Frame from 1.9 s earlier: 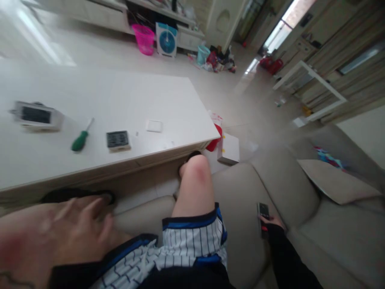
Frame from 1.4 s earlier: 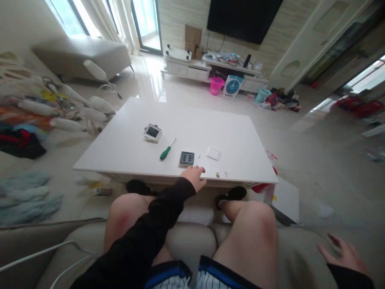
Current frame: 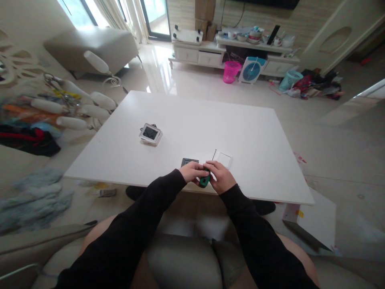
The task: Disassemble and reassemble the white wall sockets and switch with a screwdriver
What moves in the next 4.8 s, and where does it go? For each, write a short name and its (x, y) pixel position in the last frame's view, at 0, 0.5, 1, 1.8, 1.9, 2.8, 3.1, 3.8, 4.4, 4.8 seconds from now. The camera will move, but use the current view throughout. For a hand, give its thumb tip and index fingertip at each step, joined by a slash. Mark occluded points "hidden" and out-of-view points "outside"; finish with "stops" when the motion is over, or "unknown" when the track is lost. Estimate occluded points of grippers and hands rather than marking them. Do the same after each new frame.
green-handled screwdriver: (208, 172) (226, 159) (229, 160) (216, 161) (215, 162) (211, 161) (208, 160) (208, 161) (205, 160) (205, 163)
black socket module: (189, 162) (191, 167) (192, 169) (202, 175) stops
white socket base box: hidden (191, 175) (192, 177) (202, 183) stops
left hand: (213, 176)/(208, 177) (187, 175)/(189, 157) (187, 180)/(189, 164) (196, 185)/(202, 169) (197, 186)/(202, 169) (197, 185)/(203, 169) (196, 185)/(204, 169) (197, 184)/(204, 169) (206, 172)/(209, 160) (209, 173)/(203, 164)
right hand: (209, 173)/(201, 166) (221, 161)/(225, 154) (223, 160)/(228, 162) (208, 167)/(217, 153) (208, 167)/(216, 154) (206, 168)/(211, 151) (207, 166)/(209, 150) (205, 165)/(207, 155) (205, 165)/(205, 155) (202, 168)/(205, 158)

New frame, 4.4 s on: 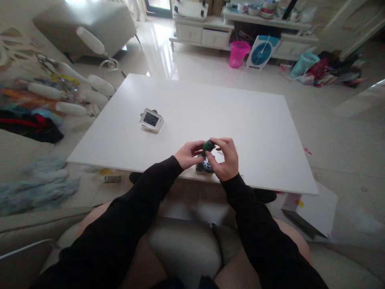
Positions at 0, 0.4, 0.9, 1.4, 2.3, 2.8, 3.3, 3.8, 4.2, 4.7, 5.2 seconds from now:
green-handled screwdriver: (208, 147) (208, 149) (206, 148) (206, 149) (218, 149) (216, 147) (217, 146) (214, 144) (216, 146) (231, 147) (236, 148)
left hand: (209, 159)/(212, 147) (212, 159)/(206, 151) (207, 158)/(208, 148) (207, 159)/(207, 146) (198, 165)/(200, 163) (198, 165)/(200, 163) (198, 165)/(200, 162) (198, 164)/(200, 162) (198, 165)/(199, 163) (199, 162)/(199, 162) (198, 161)/(198, 161)
right hand: (209, 151)/(209, 140) (205, 153)/(208, 143) (206, 153)/(208, 137) (204, 155)/(208, 140) (213, 153)/(222, 135) (210, 152)/(220, 137) (209, 148)/(225, 139) (210, 149)/(226, 137) (210, 148)/(226, 140) (227, 142)/(239, 135) (234, 141)/(245, 137)

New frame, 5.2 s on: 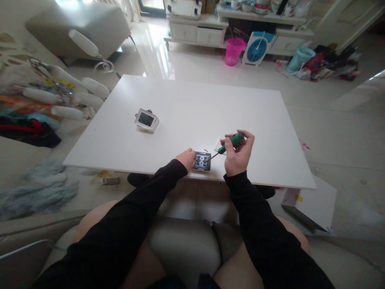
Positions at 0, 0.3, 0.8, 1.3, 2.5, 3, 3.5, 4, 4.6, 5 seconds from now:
green-handled screwdriver: (229, 144) (225, 145) (214, 146) (210, 147) (210, 147) (214, 150) (220, 144) (224, 145) stops
left hand: (194, 159)/(195, 160) (194, 159)/(194, 160) (195, 171)/(197, 156) (195, 171)/(197, 156) (195, 171)/(198, 156) (195, 171)/(197, 156) (196, 168)/(195, 160) (194, 160)/(193, 160) stops
right hand: (227, 138)/(238, 133) (220, 139)/(231, 135) (207, 146)/(217, 139) (202, 148)/(211, 139) (205, 149)/(212, 133) (202, 147)/(216, 136) (217, 138)/(231, 133) (220, 138)/(234, 134) stops

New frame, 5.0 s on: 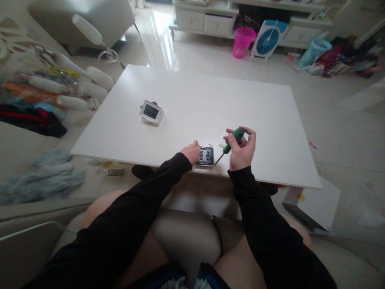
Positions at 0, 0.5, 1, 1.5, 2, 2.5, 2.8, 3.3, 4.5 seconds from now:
green-handled screwdriver: (232, 141) (232, 141) (232, 142) (228, 157) (227, 166) (228, 163) (227, 161) (227, 161) (238, 150)
black socket module: (205, 156) (205, 155) (206, 156) (210, 145) (213, 153) (212, 151) (211, 149) (210, 148) (222, 144)
white socket base box: (205, 165) (205, 165) (205, 165) (205, 165) (205, 165) (205, 165) (205, 165) (205, 165) (207, 156)
left hand: (198, 154)/(198, 152) (197, 153)/(202, 150) (199, 152)/(202, 149) (201, 145)/(204, 143) (204, 155)/(209, 155) (199, 148)/(198, 145) (203, 146)/(204, 146) (205, 146)/(202, 145) (200, 156)/(201, 150)
right hand: (229, 133)/(240, 130) (228, 133)/(239, 129) (228, 134)/(238, 131) (222, 137)/(227, 143) (217, 153)/(220, 153) (219, 155)/(222, 152) (218, 153)/(221, 151) (218, 153)/(221, 151) (230, 149)/(234, 144)

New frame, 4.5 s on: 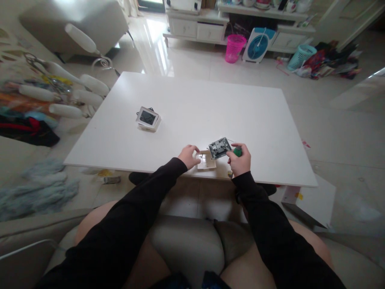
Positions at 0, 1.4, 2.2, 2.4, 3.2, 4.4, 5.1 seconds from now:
green-handled screwdriver: (236, 153) (222, 158) (222, 159) (228, 159) (251, 160) (234, 157) (225, 159)
black socket module: (220, 148) (209, 154) (207, 158) (208, 160) (208, 160) (209, 160) (202, 157)
white socket base box: (206, 161) (202, 163) (200, 163) (202, 166) (200, 166) (203, 168) (198, 166)
white square switch frame: (226, 144) (226, 144) (226, 144) (226, 144) (226, 144) (226, 144) (224, 152)
left hand: (199, 161)/(199, 154) (194, 168)/(198, 166) (193, 170)/(198, 152) (191, 173)/(195, 153) (206, 150)/(207, 149) (198, 164)/(197, 166) (191, 165)/(190, 163)
right hand: (228, 152)/(231, 147) (217, 157)/(216, 152) (219, 160)/(217, 156) (224, 160)/(222, 156) (246, 159)/(244, 158) (230, 158)/(228, 156) (224, 162)/(223, 159)

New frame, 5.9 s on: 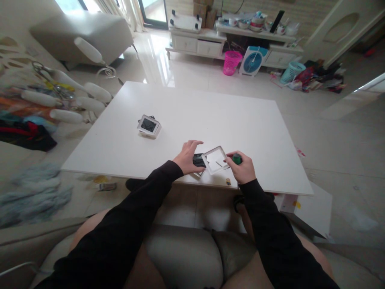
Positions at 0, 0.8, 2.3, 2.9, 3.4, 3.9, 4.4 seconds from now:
green-handled screwdriver: (235, 160) (223, 167) (222, 163) (208, 169) (219, 164) (204, 174) (202, 168)
white square switch frame: (215, 160) (194, 143) stops
white switch rocker plate: hidden hidden (215, 165) (210, 170) (206, 174) (224, 168) (224, 168)
left hand: (202, 168)/(203, 145) (199, 157)/(189, 131) stops
right hand: (226, 158)/(226, 157) (221, 168)/(221, 159) (217, 163)/(216, 160) (206, 171)/(201, 167) (218, 166)/(214, 162) (201, 177)/(199, 176) (199, 169)/(197, 168)

